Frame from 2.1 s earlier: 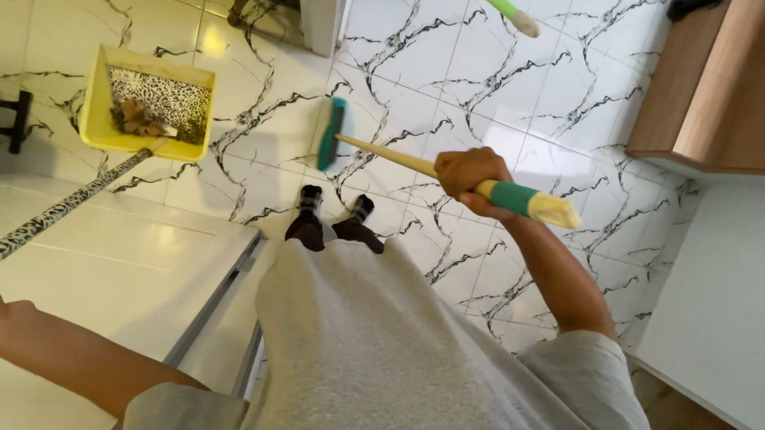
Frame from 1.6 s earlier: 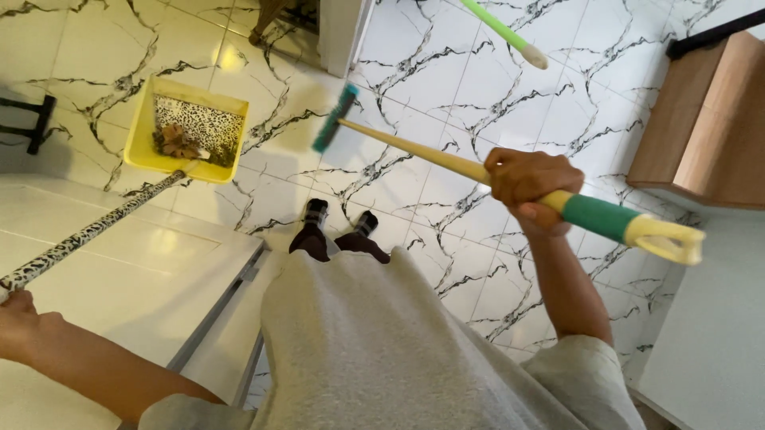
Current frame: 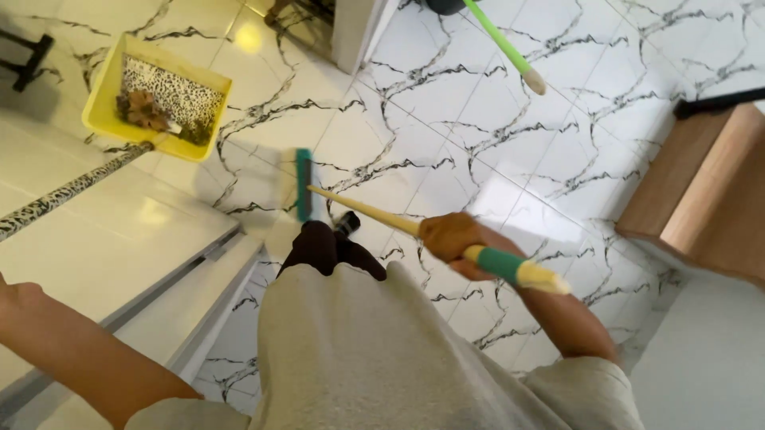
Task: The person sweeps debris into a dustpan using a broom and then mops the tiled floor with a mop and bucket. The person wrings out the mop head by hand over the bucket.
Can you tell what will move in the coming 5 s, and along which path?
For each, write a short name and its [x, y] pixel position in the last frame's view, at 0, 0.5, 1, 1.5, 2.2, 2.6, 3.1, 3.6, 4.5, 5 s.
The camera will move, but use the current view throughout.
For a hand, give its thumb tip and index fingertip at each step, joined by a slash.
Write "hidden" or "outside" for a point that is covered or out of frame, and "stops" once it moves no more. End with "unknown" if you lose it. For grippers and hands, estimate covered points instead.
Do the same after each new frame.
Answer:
broom with teal head and cream handle: [377, 214] [609, 196] [574, 171] [574, 225] [542, 38] [505, 4] [575, 138] [593, 133] [573, 267] [532, 237]
yellow long-handled dustpan: [159, 99] [361, 94] [455, 79] [431, 92] [406, 74] [380, 58] [389, 66] [430, 94] [442, 128] [448, 137]
left hand: outside [200, 90]/[189, 112] [383, 26]/[380, 26] [430, 64]/[425, 62] [355, 37]/[352, 39] [325, 33]/[322, 33] [334, 27]/[329, 30] [393, 54]/[388, 57] [434, 101]/[432, 97] [451, 114]/[449, 110]
right hand: [451, 270]/[464, 264] [702, 255]/[687, 261] [609, 237]/[598, 245] [623, 339]/[595, 336] [528, 101]/[513, 115] [490, 48]/[490, 69] [600, 185]/[594, 193] [581, 181]/[570, 192] [578, 327]/[564, 333] [573, 356]/[549, 347]

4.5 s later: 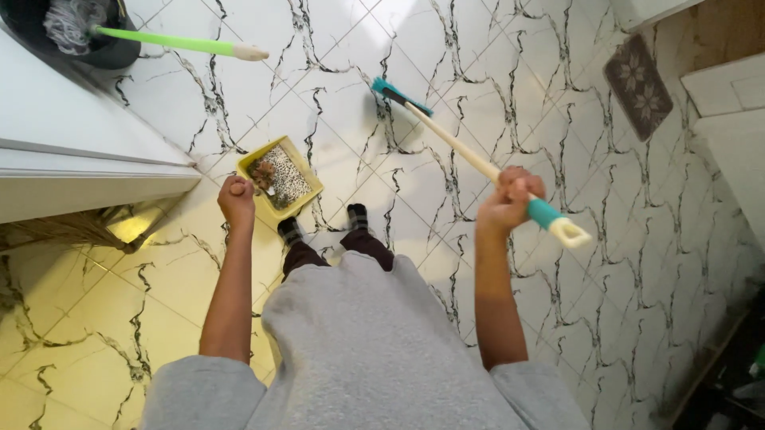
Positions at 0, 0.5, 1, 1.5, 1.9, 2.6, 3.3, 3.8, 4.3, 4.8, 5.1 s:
broom with teal head and cream handle: [464, 149] [420, 187] [451, 159] [384, 181] [422, 171] [307, 180] [351, 168] [397, 169] [515, 187] [505, 230] [445, 175]
yellow long-handled dustpan: [280, 177] [291, 176] [275, 183] [264, 193] [251, 191] [206, 241] [202, 246] [229, 227] [265, 185] [268, 163] [263, 161]
left hand: [249, 181]/[244, 183] [267, 169]/[262, 170] [216, 183]/[212, 188] [230, 178]/[226, 183] [190, 204]/[186, 204] [93, 335]/[93, 336] [76, 397]/[81, 403] [105, 327]/[107, 333] [161, 228]/[160, 231] [171, 183]/[168, 187] [165, 186]/[163, 186]
right hand: [520, 181]/[521, 193] [543, 212]/[526, 224] [591, 215]/[561, 222] [527, 194]/[495, 202] [620, 223]/[565, 219] [387, 215]/[396, 202] [443, 204]/[446, 195] [460, 192]/[466, 187] [646, 207]/[628, 225] [637, 235]/[622, 262] [540, 138]/[535, 151]

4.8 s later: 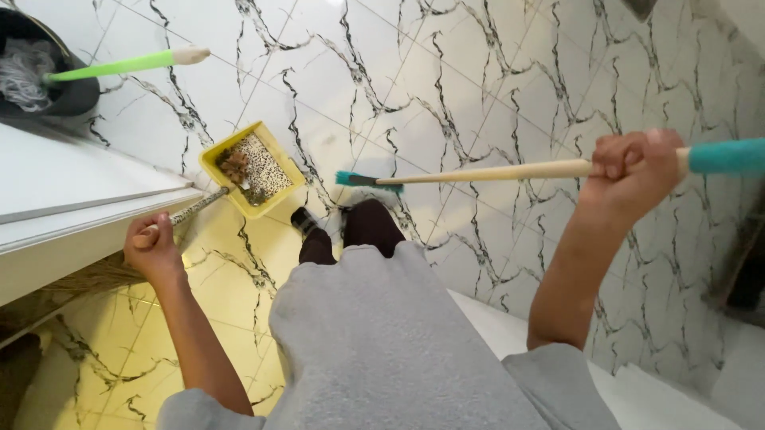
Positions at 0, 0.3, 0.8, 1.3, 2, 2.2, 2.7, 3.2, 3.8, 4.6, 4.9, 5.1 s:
broom with teal head and cream handle: [508, 172] [431, 130] [499, 57] [492, 58] [488, 134] [510, 110] [413, 133] [450, 147] [336, 157] [154, 143] [179, 191] [211, 217]
yellow long-handled dustpan: [252, 170] [247, 168] [269, 176] [304, 157] [303, 160] [297, 164] [270, 184] [262, 191] [216, 249] [184, 270] [180, 271] [180, 275]
left hand: [165, 217]/[163, 222] [160, 222]/[159, 223] [214, 201]/[210, 205] [270, 165]/[267, 172] [273, 166]/[269, 171] [247, 183]/[244, 187] [231, 195]/[227, 201] [213, 210]/[211, 216] [147, 328]/[145, 331] [140, 360]/[140, 362] [137, 358]/[136, 359] [143, 346]/[144, 349]
right hand: [655, 139]/[643, 172] [522, 59]/[521, 76] [623, 2]/[610, 35] [550, 70]/[552, 84] [661, 129]/[639, 153] [698, 124]/[652, 151] [477, 147]/[464, 155] [655, 119]/[607, 143] [338, 129]/[358, 139] [215, 53]/[233, 80] [240, 115]/[268, 143] [229, 164]/[261, 180]

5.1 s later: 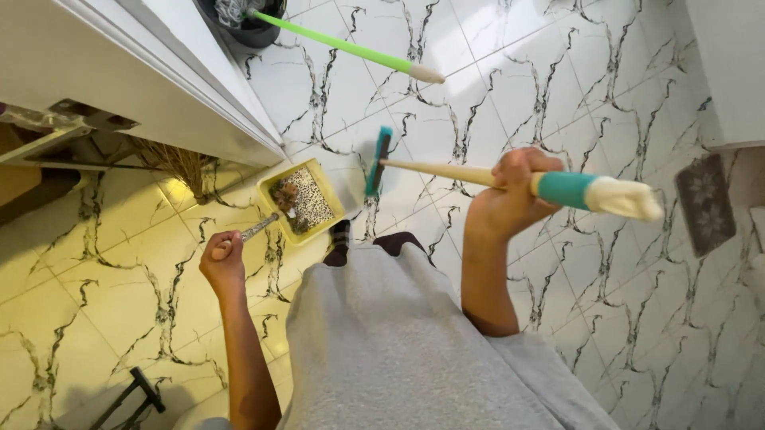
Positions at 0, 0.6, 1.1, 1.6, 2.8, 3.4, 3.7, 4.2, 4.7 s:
broom with teal head and cream handle: [460, 173] [496, 129] [682, 110] [556, 59] outside outside outside outside outside
yellow long-handled dustpan: [300, 201] [323, 185] [386, 134] [402, 113] [326, 113] [301, 97] [307, 66] [313, 108] [313, 108]
green-handled mop: [332, 42] [332, 42] [332, 42] [332, 42] [332, 42] [332, 42] [332, 42] [332, 42] outside
left hand: [236, 234]/[234, 237] [259, 218]/[256, 221] [317, 170]/[315, 170] [335, 171]/[332, 171] [305, 99]/[301, 107] [285, 58]/[279, 62] [282, 40]/[267, 31] outside outside
right hand: [517, 149]/[525, 172] [600, 123]/[608, 134] outside [517, 88]/[525, 94] outside outside outside [371, 18]/outside outside

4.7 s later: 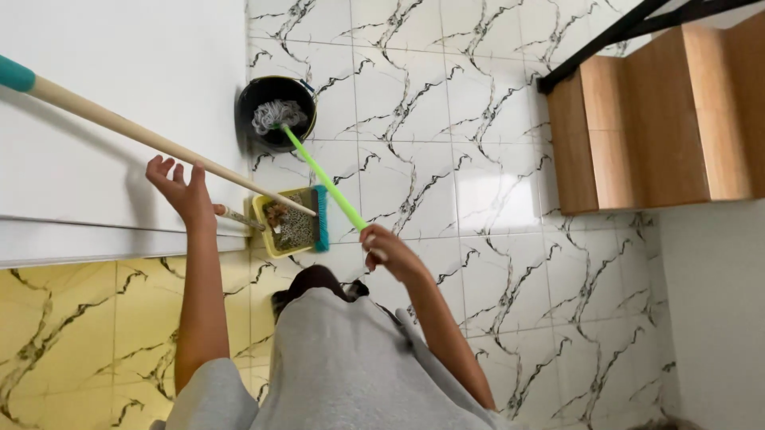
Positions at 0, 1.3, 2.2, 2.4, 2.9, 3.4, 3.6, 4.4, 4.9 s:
green-handled mop: [325, 182] outside outside outside outside outside outside outside outside
left hand: [201, 166]/[161, 156] outside outside outside outside outside outside [320, 49]/[311, 60] [317, 76]/[313, 89]
right hand: [366, 244]/[363, 242] outside outside outside outside outside outside outside outside

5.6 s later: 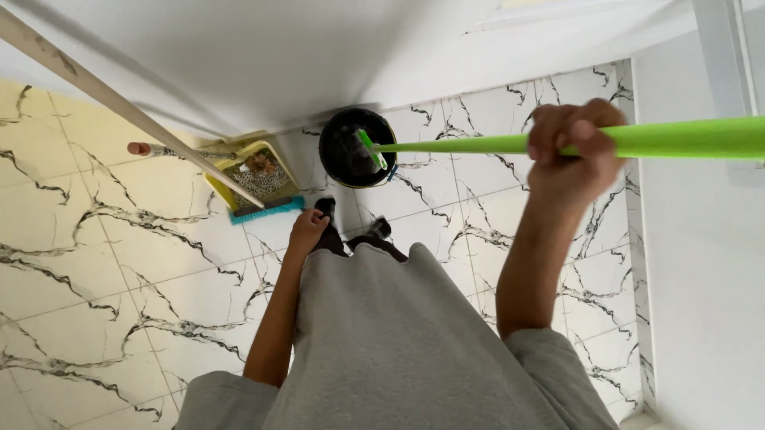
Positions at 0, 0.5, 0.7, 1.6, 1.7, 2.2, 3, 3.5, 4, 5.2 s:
green-handled mop: [514, 143] [439, 133] [430, 141] [439, 139] [429, 148] [481, 160] [423, 169] [474, 174] [432, 170] [476, 167]
left hand: [329, 218]/[320, 214] [329, 217]/[321, 213] [328, 218]/[320, 214] [321, 212]/[316, 208] [317, 211]/[312, 209] [308, 212]/[303, 208] [305, 213]/[302, 211] [307, 213]/[302, 210] [310, 215]/[305, 212] [319, 211]/[315, 210]
right hand: [580, 128]/[578, 151] [442, 117]/[447, 124] [434, 127]/[440, 133] [445, 125]/[452, 133] [434, 137]/[438, 143] [527, 141]/[530, 168] [431, 156]/[436, 164] [515, 160]/[520, 178] [450, 157]/[454, 165] [505, 154]/[508, 172]

